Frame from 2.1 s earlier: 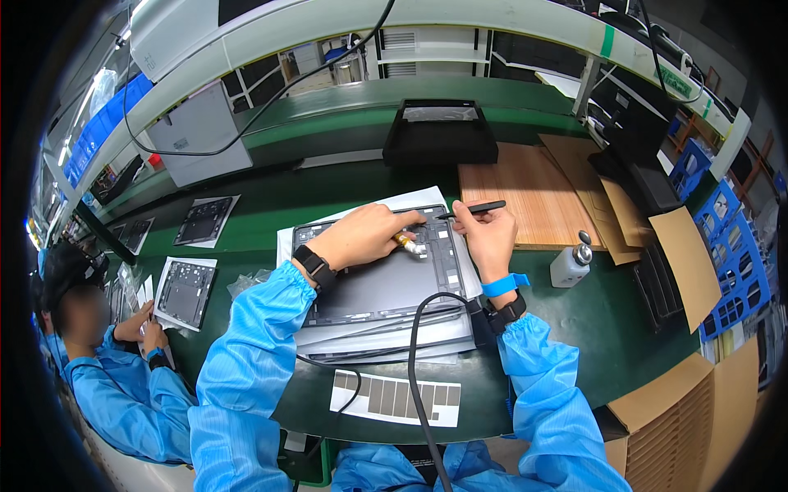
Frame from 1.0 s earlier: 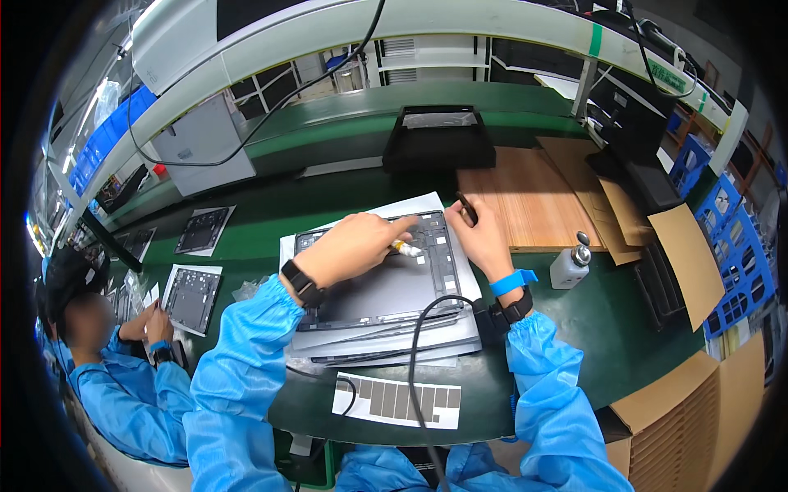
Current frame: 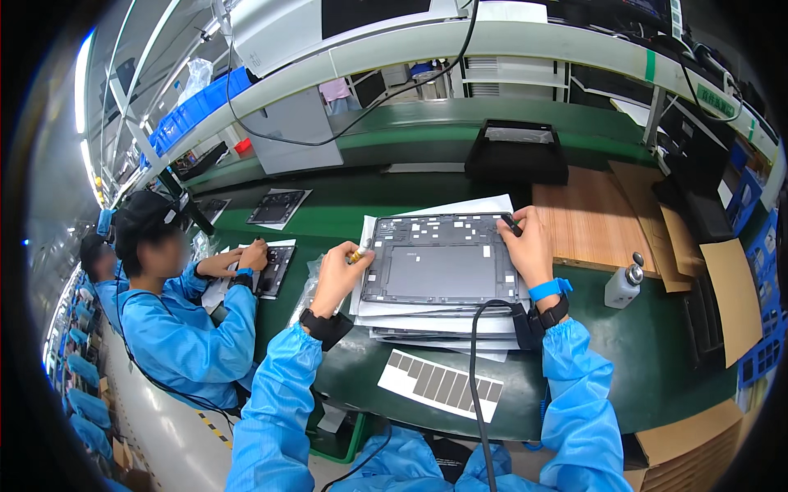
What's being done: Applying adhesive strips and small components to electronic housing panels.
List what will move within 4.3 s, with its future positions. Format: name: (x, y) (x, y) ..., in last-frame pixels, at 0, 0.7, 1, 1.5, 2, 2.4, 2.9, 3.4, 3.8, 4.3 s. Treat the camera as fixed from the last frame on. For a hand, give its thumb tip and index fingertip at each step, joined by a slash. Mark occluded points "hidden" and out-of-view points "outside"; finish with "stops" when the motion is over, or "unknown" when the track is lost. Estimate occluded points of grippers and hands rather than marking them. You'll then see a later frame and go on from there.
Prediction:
black tweezers: (512, 225) (513, 224) (532, 226) (526, 244) (465, 322) (482, 224) (448, 232) (459, 231) (491, 319) (521, 417)
small yellow applicator with white tip: (356, 256) (303, 193) (336, 190) (355, 206) (474, 290) (458, 228) (430, 237) (433, 228) (409, 365) (444, 433)
gray housing panel with white liner sheet: (437, 260) (372, 196) (386, 204) (376, 203) stops
left hand: (375, 255)/(360, 258) (316, 196)/(322, 200) (345, 193)/(347, 200) (363, 247)/(359, 201) (456, 348)/(429, 279) (427, 330)/(426, 298) (424, 321)/(429, 296) (414, 331)/(415, 293) (413, 361)/(448, 361) (437, 419)/(470, 408)
right hand: (501, 223)/(519, 220) (502, 220)/(510, 224) (521, 221)/(527, 228) (492, 239)/(489, 241) (464, 301)/(466, 296) (466, 226)/(475, 238) (438, 234)/(449, 239) (449, 243)/(448, 236) (424, 406)/(426, 379) (502, 411)/(507, 409)

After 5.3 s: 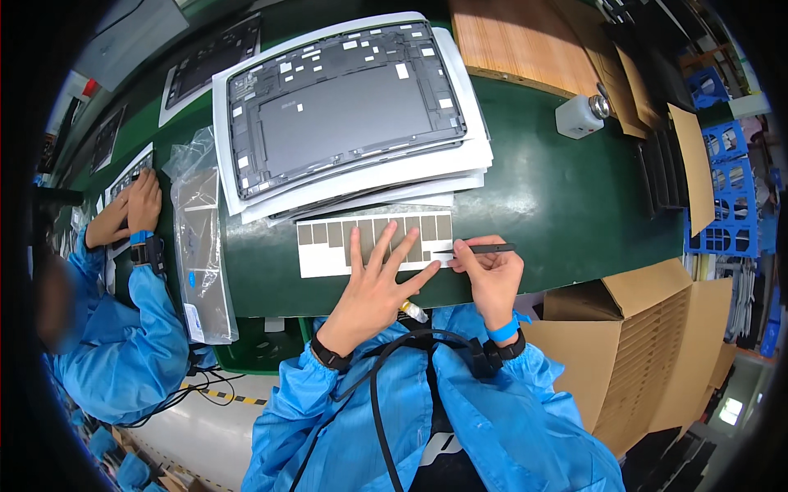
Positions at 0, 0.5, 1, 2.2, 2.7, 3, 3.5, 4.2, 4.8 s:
black tweezers: (478, 250) (476, 252) (476, 252) (482, 248) (496, 23) (466, 26) (461, 28) (448, 41) (436, 54)
small yellow applicator with white tip: (412, 310) (414, 311) (415, 311) (415, 312) (381, 87) (377, 68) (381, 70) (383, 62) (252, 115)
left hand: (387, 288)/(440, 265) (389, 288)/(440, 267) (389, 288)/(438, 266) (408, 291)/(435, 261) (362, 85)/(404, 64) (378, 65)/(398, 42) (380, 68)/(396, 43) (350, 64)/(384, 35) (245, 121)/(224, 125)
right hand: (457, 243)/(462, 244) (456, 246)/(460, 246) (456, 247)/(459, 248) (464, 245)/(467, 244) (460, 19)/(465, 26) (440, 25)/(446, 30) (437, 25)/(441, 33) (486, 8)/(486, 4) (431, 59)/(424, 42)

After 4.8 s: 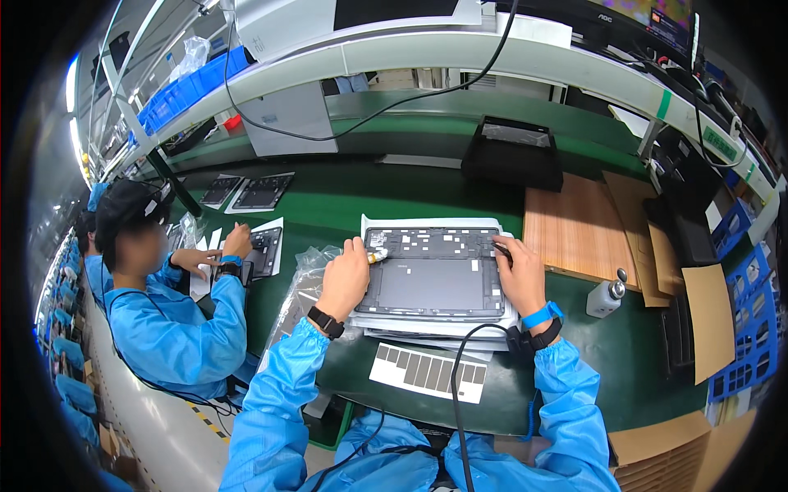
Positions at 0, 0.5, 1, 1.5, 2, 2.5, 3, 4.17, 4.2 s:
black tweezers: (502, 250) (498, 259) (522, 248) (517, 245) (500, 264) (544, 294) (496, 322) (449, 241) (448, 241)
small yellow applicator with white tip: (376, 256) (334, 229) (352, 256) (311, 216) (305, 202) (334, 189) (388, 267) (426, 248) (425, 248)
gray housing panel with white liner sheet: (431, 272) (413, 264) (435, 268) (410, 244) (386, 215) (382, 204) (370, 200) stops
left hand: (370, 258)/(355, 253) (347, 228)/(348, 241) (363, 249)/(365, 264) (330, 221)/(343, 229) (320, 208)/(328, 215) (332, 191)/(330, 200) (391, 296)/(385, 238) (427, 328)/(426, 300) (427, 328)/(426, 300)
right hand: (498, 253)/(496, 240) (489, 256)/(496, 254) (509, 243)/(509, 250) (504, 245)/(499, 253) (489, 261)/(482, 269) (528, 281)/(517, 288) (466, 313)/(464, 303) (433, 247)/(446, 253) (431, 246)/(444, 253)

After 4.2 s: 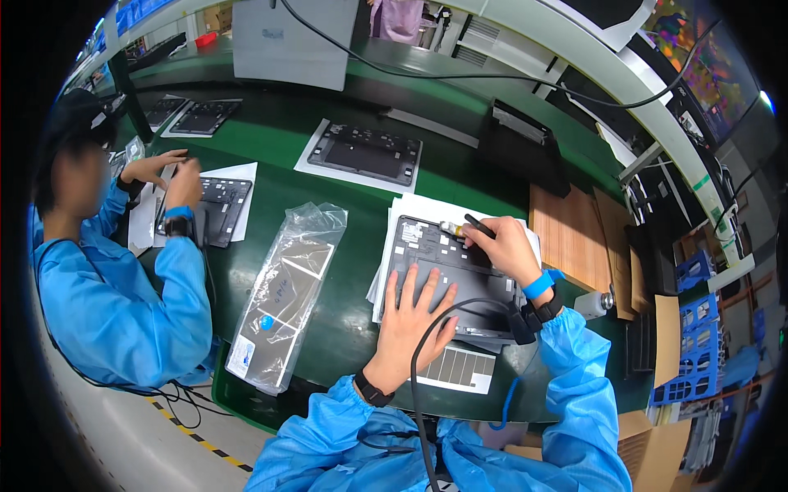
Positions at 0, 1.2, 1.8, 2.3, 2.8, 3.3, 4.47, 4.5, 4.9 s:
black tweezers: (481, 228) hidden (503, 393) (502, 388) (499, 384) (500, 386) (542, 257) stops
small yellow applicator with white tip: (453, 229) (455, 376) (440, 416) (442, 416) (441, 415) (441, 416) (488, 272) stops
left hand: (451, 319)/(453, 289) (472, 388)/(475, 346) (438, 403)/(466, 387) (441, 404)/(469, 388) (440, 404)/(469, 389) (440, 405)/(469, 390) (474, 264)/(509, 250) stops
right hand: (465, 230)/(471, 238) (480, 383)/(471, 377) (491, 388)/(492, 386) (491, 382)/(491, 380) (487, 379)/(488, 380) (488, 380)/(488, 381) (532, 249)/(529, 252) stops

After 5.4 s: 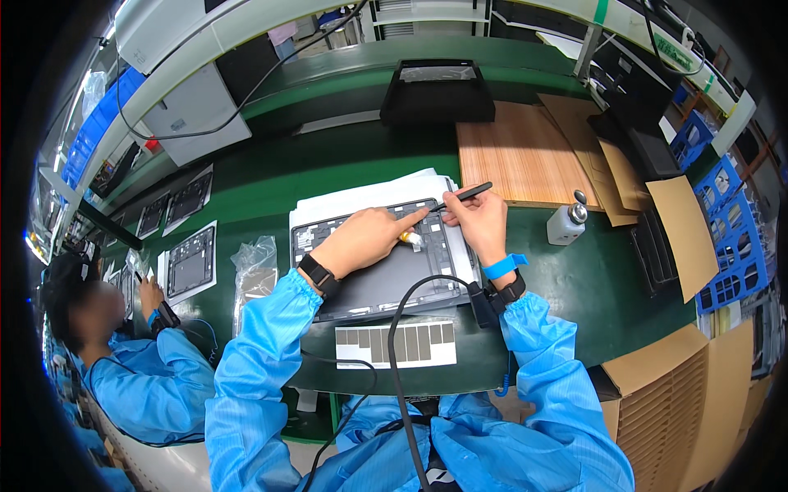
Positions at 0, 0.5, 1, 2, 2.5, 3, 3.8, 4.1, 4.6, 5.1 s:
black tweezers: (464, 196) (488, 187) (445, 227) (453, 227) (460, 226) (477, 230) (395, 198) (398, 182) (393, 186) (435, 268)
small yellow applicator with white tip: (410, 237) (419, 238) (285, 256) (283, 257) (251, 155) (252, 161) (368, 207) (369, 200) (371, 200) (350, 350)
gray housing panel with white liner sheet: (374, 262) (374, 262) (371, 264) (384, 266) (318, 154) (278, 214) stops
left hand: (394, 234)/(425, 207) (400, 231)/(424, 211) (299, 251)/(289, 257) (298, 255)/(294, 264) (253, 162)/(262, 165) (255, 178)/(230, 168) (372, 299)/(366, 267) (374, 298)/(368, 269) (371, 299)/(367, 271) (370, 356)/(383, 317)
right hand: (445, 195)/(450, 200) (476, 178)/(472, 188) (449, 234)/(436, 211) (449, 231)/(453, 212) (455, 234)/(461, 213) (464, 228)/(464, 214) (379, 207)/(385, 214) (375, 196)/(389, 205) (377, 195)/(393, 204) (372, 353)/(368, 344)

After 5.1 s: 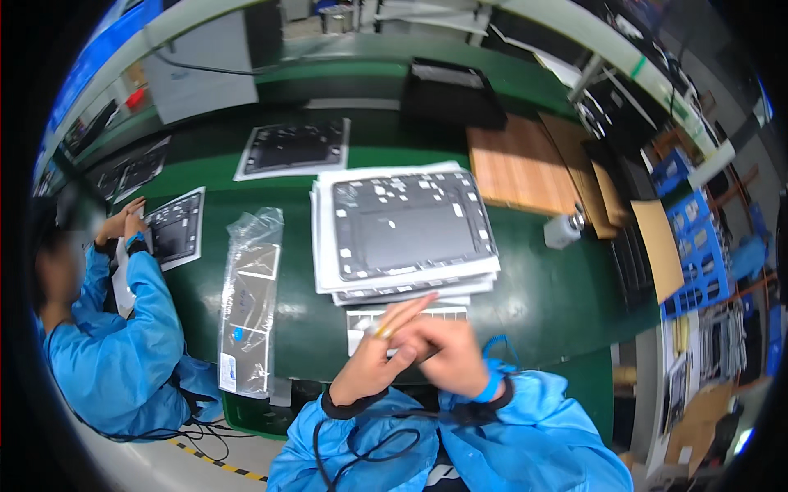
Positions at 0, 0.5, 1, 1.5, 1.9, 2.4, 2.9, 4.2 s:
black tweezers: (456, 254) (489, 338) (481, 332) (479, 337) (482, 337) (480, 339) (481, 339) (489, 169)
small yellow applicator with white tip: (383, 332) (421, 380) (428, 381) (430, 383) (428, 383) (429, 383) (429, 383) (437, 211)
left hand: (410, 337)/(417, 297) (426, 369)/(444, 343) (428, 368)/(449, 346) stops
right hand: (408, 335)/(403, 324) (473, 336)/(472, 337) (468, 332)/(466, 330) (466, 335)/(466, 333) (467, 334)/(466, 334) (466, 336)/(466, 334) (470, 335)/(468, 334) (476, 166)/(473, 170)

